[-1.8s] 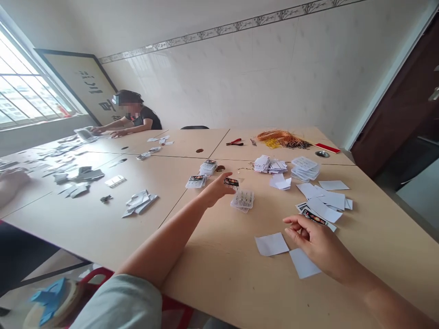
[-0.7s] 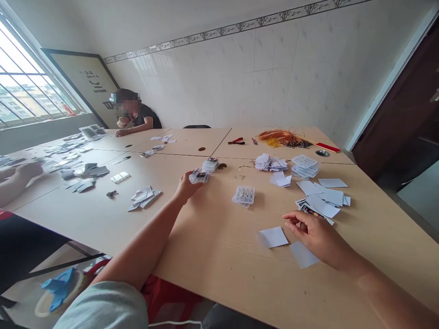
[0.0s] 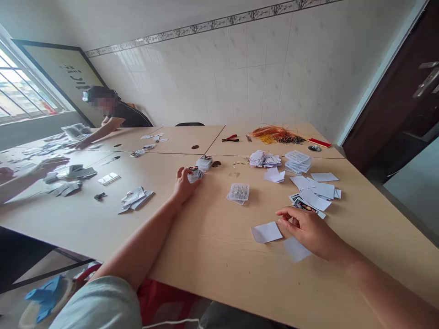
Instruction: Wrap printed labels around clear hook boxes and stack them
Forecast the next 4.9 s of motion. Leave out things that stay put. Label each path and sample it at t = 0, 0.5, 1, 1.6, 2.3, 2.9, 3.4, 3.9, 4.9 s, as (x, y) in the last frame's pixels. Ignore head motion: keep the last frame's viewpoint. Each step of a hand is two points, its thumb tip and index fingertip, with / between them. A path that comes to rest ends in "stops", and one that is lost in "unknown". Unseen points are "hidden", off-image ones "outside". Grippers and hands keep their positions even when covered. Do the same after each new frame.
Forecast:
white backing paper: (267, 232) (267, 232) (266, 229) (265, 232) (285, 167) hidden hidden hidden hidden
white backing paper: (298, 248) (298, 248) (285, 228) (277, 242) (284, 168) hidden hidden hidden hidden
left hand: (199, 174)/(194, 167) (247, 205)/(245, 183) (257, 237)/(266, 226) (257, 235)/(268, 223) (253, 210)/(254, 191) (253, 203)/(254, 188) (265, 215)/(270, 199) (287, 215)/(293, 199) (283, 213)/(285, 196)
right hand: (277, 219)/(274, 218) (282, 210)/(280, 205) (275, 221)/(272, 211) (262, 228)/(264, 224) (293, 172)/(297, 167) (302, 203)/(304, 196) (308, 200)/(310, 194) (307, 197)/(307, 194) (299, 187)/(301, 184)

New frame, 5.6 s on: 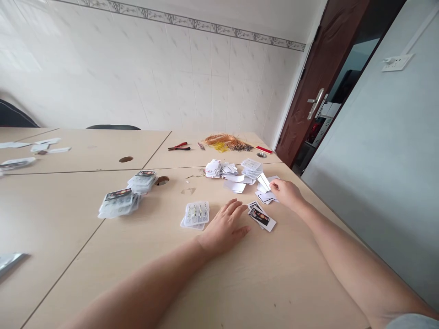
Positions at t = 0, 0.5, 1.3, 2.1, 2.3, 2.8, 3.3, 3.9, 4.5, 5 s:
black printed label: (264, 183) (262, 174) (242, 204) (258, 206) (259, 209) (249, 204) (237, 201) (232, 193) (234, 190) (242, 200)
left hand: (247, 226)/(250, 209) (249, 219)/(248, 205) (243, 211)/(237, 194) (239, 205)/(257, 178) (243, 210)/(249, 177) (237, 193)/(250, 192) (237, 185)/(241, 179) (230, 181)/(231, 174) (229, 182)/(232, 174) (245, 193)/(245, 180)
right hand: (265, 187)/(266, 184) (261, 182)/(260, 180) (245, 197)/(241, 190) (292, 182)/(280, 159) (259, 194)/(250, 180) (245, 208)/(239, 180) (252, 206)/(243, 194) (256, 217)/(241, 227) (248, 220)/(240, 215) (263, 201)/(256, 197)

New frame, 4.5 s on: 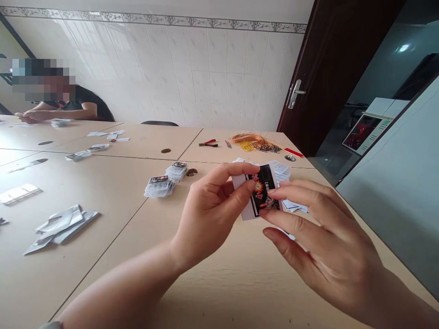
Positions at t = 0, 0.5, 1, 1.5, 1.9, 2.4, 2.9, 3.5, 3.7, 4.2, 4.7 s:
black printed label: (259, 192) (268, 203) (277, 218) (274, 231) (282, 209) (282, 199) (289, 205) (286, 230) (285, 230) (311, 214) (280, 240)
left hand: (255, 183)/(259, 175) (271, 196)/(273, 183) (272, 192)/(278, 202) (273, 196)/(271, 189) (275, 193)/(275, 187) (283, 217)/(266, 173) (274, 202)/(281, 183) (276, 192)/(276, 191) (276, 191)/(276, 196) (228, 171)/(228, 162) (222, 213)/(223, 198)
right hand: (271, 225)/(263, 217) (291, 208)/(283, 203) (289, 205)/(291, 202) (284, 218)/(285, 208) (290, 205)/(291, 193) (300, 203)/(298, 197) (288, 206)/(275, 194) (284, 209)/(284, 212) (280, 204)/(282, 212) (297, 189)/(301, 197) (268, 226)/(272, 237)

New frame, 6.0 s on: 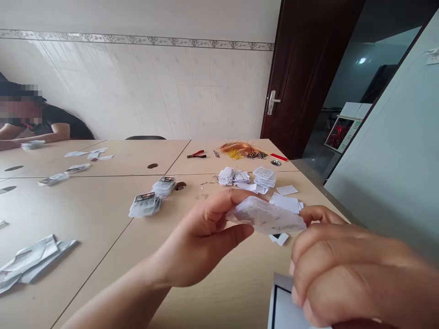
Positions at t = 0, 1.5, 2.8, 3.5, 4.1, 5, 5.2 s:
clear plastic hook box: (268, 216) (248, 194) (235, 214) (239, 212) stops
black printed label: (288, 306) (267, 225) (268, 227) (269, 223) stops
left hand: (257, 225)/(271, 208) (254, 201)/(249, 221) (257, 217)/(263, 196) (254, 212)/(268, 193) (253, 215)/(267, 198) (250, 211)/(266, 197) (250, 211)/(267, 198)
right hand: outside (264, 213)/(279, 220) (265, 220)/(261, 216) (269, 220)/(266, 216) (267, 223)/(262, 220) (266, 221)/(256, 217) (267, 224)/(254, 221)

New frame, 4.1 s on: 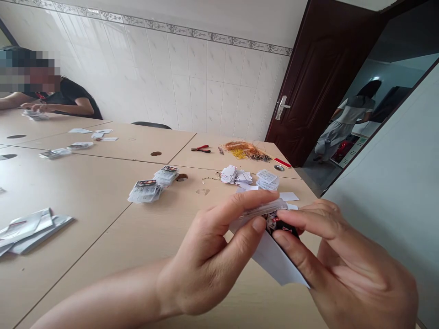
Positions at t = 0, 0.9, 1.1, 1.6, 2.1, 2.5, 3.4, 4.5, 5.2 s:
clear plastic hook box: (258, 214) (259, 212) (259, 211) (258, 209) (258, 205) (254, 212) (243, 205) (248, 231) (246, 232)
black printed label: (280, 228) (279, 228) (278, 227) (276, 224) (272, 218) (271, 225) (259, 218) (256, 221) (253, 225)
left hand: (264, 218)/(280, 203) (261, 213)/(278, 201) (261, 214)/(280, 202) (261, 212)/(280, 202) (254, 206)/(270, 198) (257, 212)/(271, 206) (246, 205)/(259, 194) (264, 222)/(252, 207) (266, 226)/(246, 206)
right hand: (277, 227)/(273, 224) (275, 225)/(268, 220) (276, 228)/(267, 224) (283, 223)/(278, 215) (283, 221)/(280, 201) (280, 214)/(280, 202) (271, 215)/(263, 202) (277, 232)/(271, 238) (277, 236)/(265, 238)

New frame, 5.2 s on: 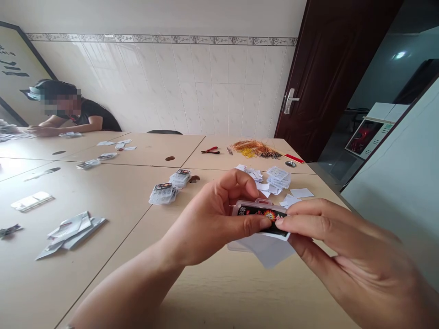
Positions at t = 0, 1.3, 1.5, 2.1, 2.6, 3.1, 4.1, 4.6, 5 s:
clear plastic hook box: (257, 226) (254, 207) (253, 209) (253, 212) (248, 210) (252, 211) (244, 194) (177, 171) (182, 178)
black printed label: (263, 219) (255, 200) (255, 202) (255, 204) (248, 197) (253, 202) (245, 190) (177, 167) hidden
left hand: (276, 219)/(256, 201) (265, 195)/(249, 186) (266, 197)/(248, 186) (272, 198)/(251, 184) (259, 190)/(246, 178) (264, 199)/(256, 188) (248, 187)/(246, 178) (182, 154)/(181, 153) (186, 153)/(188, 149)
right hand: (289, 230)/(276, 231) (289, 221)/(290, 219) (285, 225)/(289, 223) (289, 225)/(295, 226) (282, 229)/(274, 208) (297, 233)/(266, 219) (300, 230)/(283, 210) (297, 222)/(277, 215) (284, 208)/(271, 204)

